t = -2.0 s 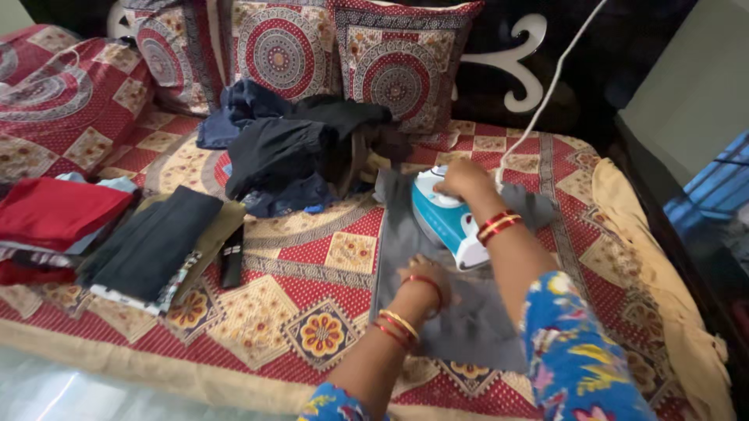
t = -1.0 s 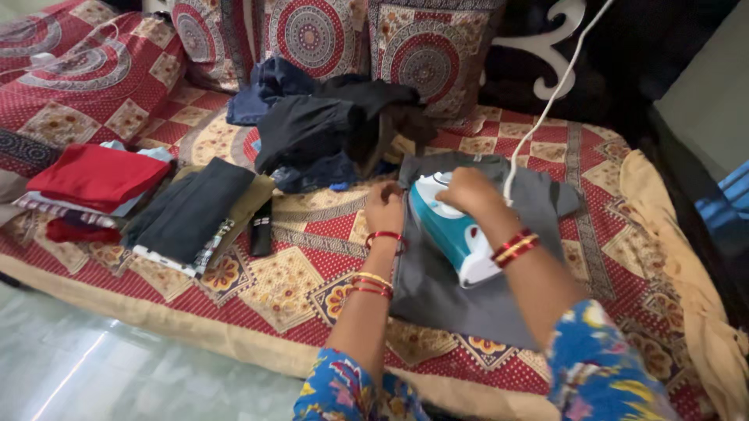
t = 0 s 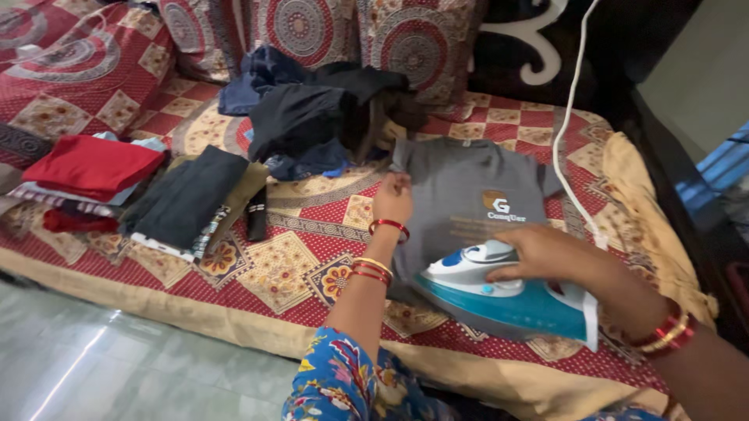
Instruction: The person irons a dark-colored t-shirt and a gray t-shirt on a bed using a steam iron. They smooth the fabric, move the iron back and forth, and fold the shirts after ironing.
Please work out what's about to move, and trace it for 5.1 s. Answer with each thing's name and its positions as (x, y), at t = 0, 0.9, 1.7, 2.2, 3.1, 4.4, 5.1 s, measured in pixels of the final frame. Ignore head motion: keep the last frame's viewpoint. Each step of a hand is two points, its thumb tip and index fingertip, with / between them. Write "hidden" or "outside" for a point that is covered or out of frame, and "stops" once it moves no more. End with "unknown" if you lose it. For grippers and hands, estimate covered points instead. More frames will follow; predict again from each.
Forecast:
teal and white steam iron: (510, 292) (488, 174) (570, 274) (534, 195) (582, 271) (571, 299) (535, 186)
left hand: (405, 185)/(405, 179) (495, 258)/(468, 217) (499, 271)/(469, 218) (516, 279)/(494, 229) (472, 246)/(468, 215) (456, 235)/(455, 213) (497, 277)/(477, 226)
right hand: (490, 285)/(486, 252) (479, 153)/(497, 144) (549, 247)/(577, 232) (530, 165)/(548, 157) (574, 252)/(591, 232) (560, 284)/(567, 251) (534, 163)/(552, 151)

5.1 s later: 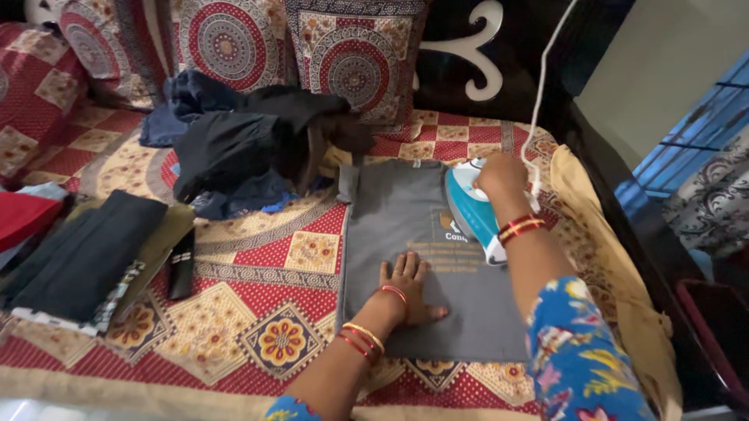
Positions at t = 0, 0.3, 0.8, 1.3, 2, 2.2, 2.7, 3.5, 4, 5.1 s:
teal and white steam iron: (479, 209) (478, 211) (507, 275) (452, 204) (453, 254) (421, 221) (417, 215) (522, 326) (486, 222) (570, 281)
left hand: (446, 315)/(423, 258) (443, 321)/(423, 263) (442, 333)/(424, 267) (434, 334)/(428, 268) (406, 298)/(376, 243) (403, 301)/(374, 246) (363, 241)/(360, 228) (435, 289)/(421, 255) (465, 324)/(447, 269) (464, 327)/(450, 273)
right hand: (475, 187)/(491, 173) (475, 190)/(495, 174) (500, 260)/(516, 238) (451, 188)/(468, 170) (441, 239)/(457, 215) (412, 201)/(430, 183) (404, 198)/(420, 172) (507, 311)/(519, 277) (484, 198)/(502, 185) (578, 224)/(593, 207)

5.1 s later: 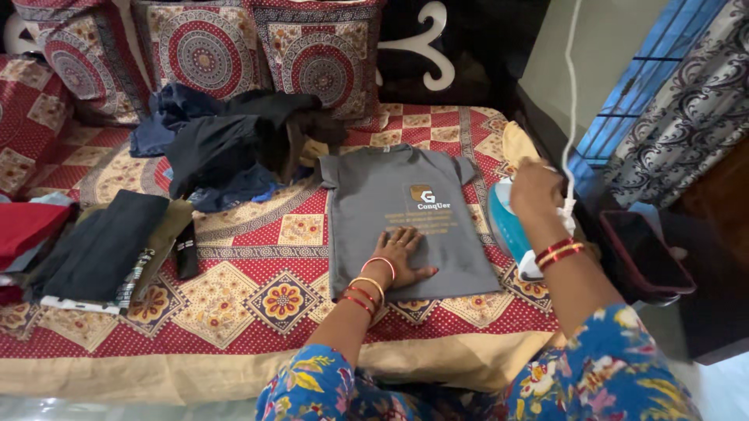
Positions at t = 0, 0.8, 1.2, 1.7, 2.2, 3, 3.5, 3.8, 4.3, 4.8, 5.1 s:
gray t-shirt with logo: (405, 220) (405, 220) (399, 211) (371, 228) (395, 229) (392, 240) (437, 224) (432, 184) (404, 70) (374, 214) (378, 223)
left hand: (434, 272)/(419, 232) (468, 201)/(469, 184) (467, 163)/(457, 152) (314, 187)/(303, 190) (296, 216)/(294, 222) (318, 236)/(306, 247) (284, 129)/(284, 136) (272, 96)/(273, 109) outside (279, 241)/(274, 241) (290, 269)/(289, 269)
right hand: (517, 177)/(527, 162) (479, 247)/(484, 243) (481, 256)/(477, 239) (443, 257)/(439, 239) (486, 219)/(485, 205) (490, 229)/(494, 217) (533, 171)/(542, 160) (564, 132)/(576, 129) (535, 47)/(542, 38) (482, 249)/(477, 237) (493, 259)/(484, 254)

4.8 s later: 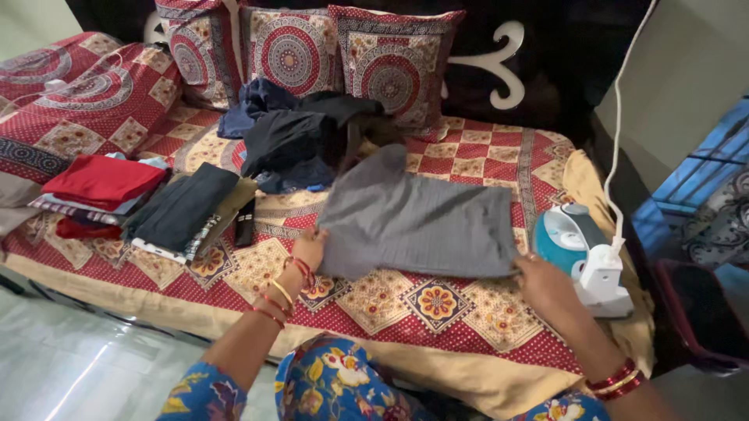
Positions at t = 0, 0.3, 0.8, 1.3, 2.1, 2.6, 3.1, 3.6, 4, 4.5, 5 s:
gray t-shirt with logo: (415, 222) (418, 232) (412, 231) (428, 240) (415, 237) (414, 238) (414, 238) (412, 238) (422, 233) stops
left hand: (324, 231)/(320, 231) (329, 259)/(328, 259) (325, 204)/(313, 200) (349, 180)/(346, 180) (443, 214)/(440, 202) (456, 218)/(454, 203) (508, 221)/(507, 212) (515, 203)/(517, 197) (505, 205)/(514, 193) (511, 248)/(506, 222) (535, 267)/(513, 226)
right hand: (518, 278)/(516, 264) (528, 290)/(520, 282) (472, 253)/(479, 240) (460, 268)/(467, 245) (494, 272)/(511, 265) (530, 275)/(525, 271) (529, 297)/(523, 285) (523, 305)/(522, 302) (526, 312)/(520, 303) (532, 304)/(531, 304) (536, 299)/(534, 300)

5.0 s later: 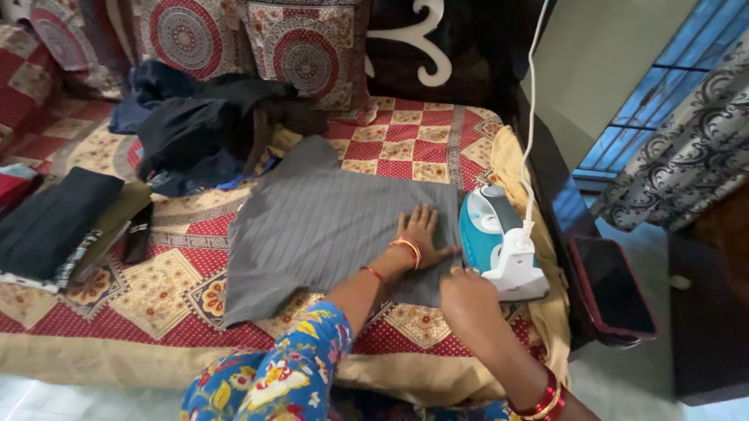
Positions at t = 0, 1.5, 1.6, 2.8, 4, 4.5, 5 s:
teal and white steam iron: (497, 241) (481, 221) (467, 225) (433, 256) (332, 260) (471, 251) (357, 247)
left hand: (455, 254)/(434, 213) (384, 312)/(382, 289) (383, 311)/(384, 289) (304, 213)/(300, 209) (215, 211)/(216, 211) (373, 262)/(370, 245) (316, 272)/(307, 263)
right hand: (451, 293)/(449, 294) (465, 187)/(506, 192) (446, 193)/(490, 198) (416, 242)/(432, 226) (310, 246)/(333, 226) (456, 225)/(494, 212) (334, 240)/(355, 211)

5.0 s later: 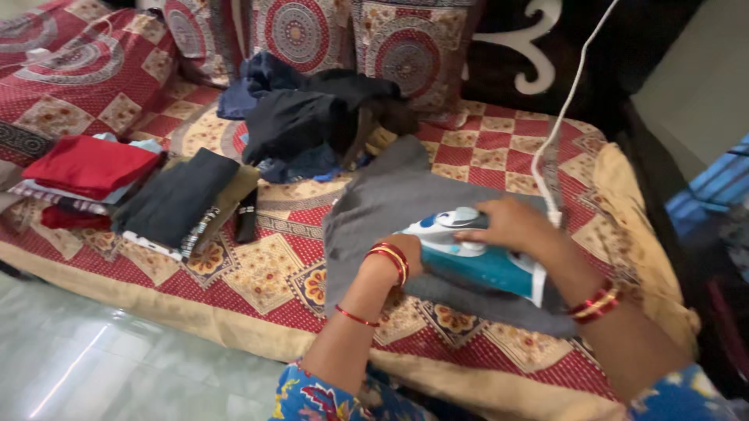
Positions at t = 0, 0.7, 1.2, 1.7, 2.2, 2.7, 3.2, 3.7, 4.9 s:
teal and white steam iron: (474, 251) (407, 202) (507, 261) (459, 186) (504, 257) (539, 257) (543, 210) (568, 293) (462, 267)
left hand: (422, 270)/(411, 260) (392, 261)/(390, 251) (413, 236)/(405, 216) (443, 253)/(409, 215) (439, 253)/(410, 217) (479, 272)/(461, 230) (481, 272)/(459, 229) (404, 214)/(393, 198) (361, 196)/(362, 184)
right hand: (457, 242)/(474, 215) (393, 186)/(411, 170) (492, 245)/(512, 218) (447, 165)/(473, 154) (486, 236)/(512, 225) (525, 229)/(552, 233) (536, 184)/(562, 179) (554, 279)/(570, 259) (448, 256)/(460, 237)

